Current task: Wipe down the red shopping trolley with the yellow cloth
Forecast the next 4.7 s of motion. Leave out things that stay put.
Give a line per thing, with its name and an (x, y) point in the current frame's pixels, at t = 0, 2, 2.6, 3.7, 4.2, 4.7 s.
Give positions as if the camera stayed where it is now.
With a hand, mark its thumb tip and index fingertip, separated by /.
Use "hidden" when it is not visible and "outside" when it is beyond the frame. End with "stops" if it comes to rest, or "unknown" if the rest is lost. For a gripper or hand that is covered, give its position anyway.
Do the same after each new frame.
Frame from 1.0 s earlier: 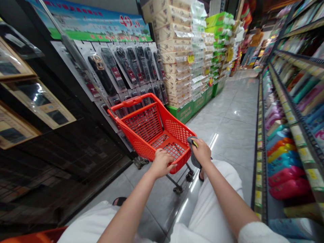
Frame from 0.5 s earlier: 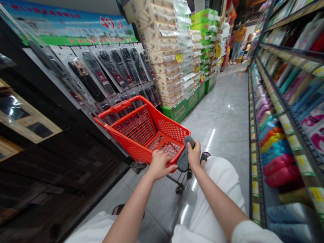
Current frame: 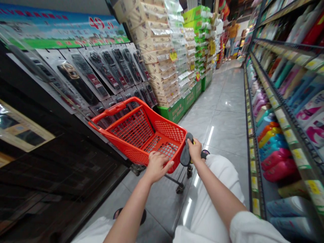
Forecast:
yellow and grey cloth: (187, 150) (183, 160) (179, 170) (176, 164) (187, 149) (184, 145)
left hand: (174, 162)/(167, 167) (170, 156)/(167, 165) (171, 154)/(168, 162) (172, 150)/(169, 157) (170, 156)/(167, 164) (169, 155)/(167, 164)
right hand: (188, 139)/(186, 141) (182, 157)/(184, 149) (180, 162)/(182, 155) (175, 165)/(175, 161) (187, 143)/(188, 139) (183, 140)/(183, 137)

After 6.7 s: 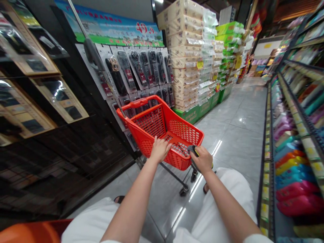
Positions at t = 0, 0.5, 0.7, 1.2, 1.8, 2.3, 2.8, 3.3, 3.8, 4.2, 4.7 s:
red shopping trolley: (161, 132) (162, 136) (157, 139) (145, 139) (146, 137) (147, 137) (148, 137) (147, 137) (147, 137) (146, 139) (143, 141)
yellow and grey cloth: (193, 153) (207, 149) (206, 140) (189, 153) (195, 161) (193, 151) (193, 145) (190, 158) (189, 162) (188, 165) (187, 160)
left hand: (171, 145)/(168, 147) (185, 154)/(177, 154) (182, 157)/(175, 158) (169, 155)/(163, 158) (168, 154)/(162, 157) (170, 154)/(163, 157) (170, 153)/(163, 156) (171, 151)/(164, 154) (173, 150)/(166, 153) (174, 148)/(167, 151) (175, 146)/(168, 149)
right hand: (192, 150)/(194, 152) (204, 143)/(203, 143) (203, 138)/(202, 137) (187, 149)/(186, 146) (199, 155)/(201, 153) (189, 156)/(190, 151) (191, 149)/(190, 142) (190, 160)/(189, 149) unknown

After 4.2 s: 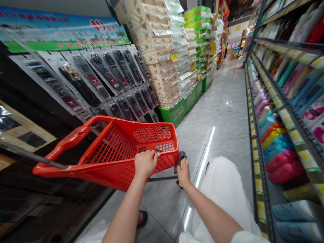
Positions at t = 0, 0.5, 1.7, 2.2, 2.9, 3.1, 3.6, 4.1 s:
red shopping trolley: (126, 151) (124, 154) (121, 154) (122, 154) (119, 156) stops
yellow and grey cloth: (180, 165) (178, 160) (182, 144) (182, 141) (180, 146) (176, 147) (157, 153) (181, 150)
left hand: (160, 153)/(154, 157) (161, 150)/(155, 155) (161, 147)/(158, 153) (161, 148)/(158, 152) (147, 152)/(145, 156) (138, 154)/(134, 162) stops
right hand: (179, 164)/(178, 157) (176, 164)/(173, 159) (178, 139)/(176, 140) (175, 135)/(176, 136) (179, 149)/(177, 147) (175, 153)/(173, 145) (158, 161)/(154, 152) (179, 144)/(176, 143)

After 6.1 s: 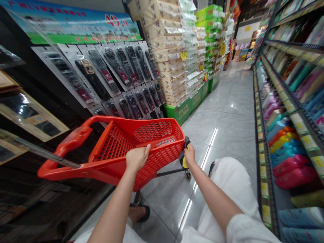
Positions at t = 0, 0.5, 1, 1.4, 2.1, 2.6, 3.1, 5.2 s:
red shopping trolley: (128, 149) (130, 148) (133, 145) (134, 144) (137, 146) (141, 146) (141, 146) (142, 142)
yellow and grey cloth: (185, 154) (184, 151) (183, 148) (184, 147) (180, 157) (185, 155) (184, 127) hidden
left hand: (149, 145)/(145, 155) (152, 146)/(147, 152) (157, 142)/(152, 149) (158, 140)/(152, 148) (167, 139)/(161, 146) (167, 142)/(165, 145) (151, 146)/(144, 153) (153, 139)/(149, 147)

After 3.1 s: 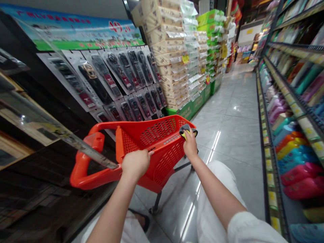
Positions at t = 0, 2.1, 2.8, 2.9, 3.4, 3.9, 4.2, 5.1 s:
red shopping trolley: (142, 152) (143, 148) (144, 145) (144, 144) (144, 144) (143, 144) (144, 143) (145, 141)
yellow and grey cloth: (186, 132) hidden (187, 130) (177, 136) (190, 140) (189, 144) (190, 136) (179, 157)
left hand: (152, 152)/(145, 159) (154, 145)/(149, 152) (154, 143)/(150, 151) (156, 141)/(150, 150) (158, 143)/(149, 153) (156, 145)/(148, 154) (158, 143)/(149, 152) (160, 140)/(152, 149)

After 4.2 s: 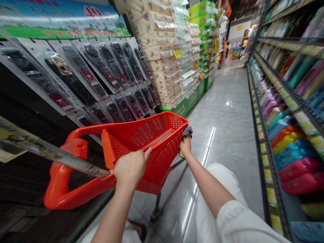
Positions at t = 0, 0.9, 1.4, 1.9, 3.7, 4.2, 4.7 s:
red shopping trolley: (132, 152) (134, 149) (134, 149) (134, 148) (138, 148) stops
yellow and grey cloth: (186, 138) (176, 161) (174, 165) (174, 159) (162, 153) (163, 151) (159, 163)
left hand: (150, 150)/(140, 161) (152, 146)/(143, 157) (154, 145)/(144, 156) (154, 144)/(145, 155) (154, 138)/(148, 151) (148, 130)/(154, 144) unknown
right hand: (182, 143)/(183, 131) (174, 155)/(173, 145) (172, 159)/(171, 148) (170, 160)/(169, 148) (158, 164)/(150, 157) (160, 163)/(153, 155) (156, 170)/(149, 167)

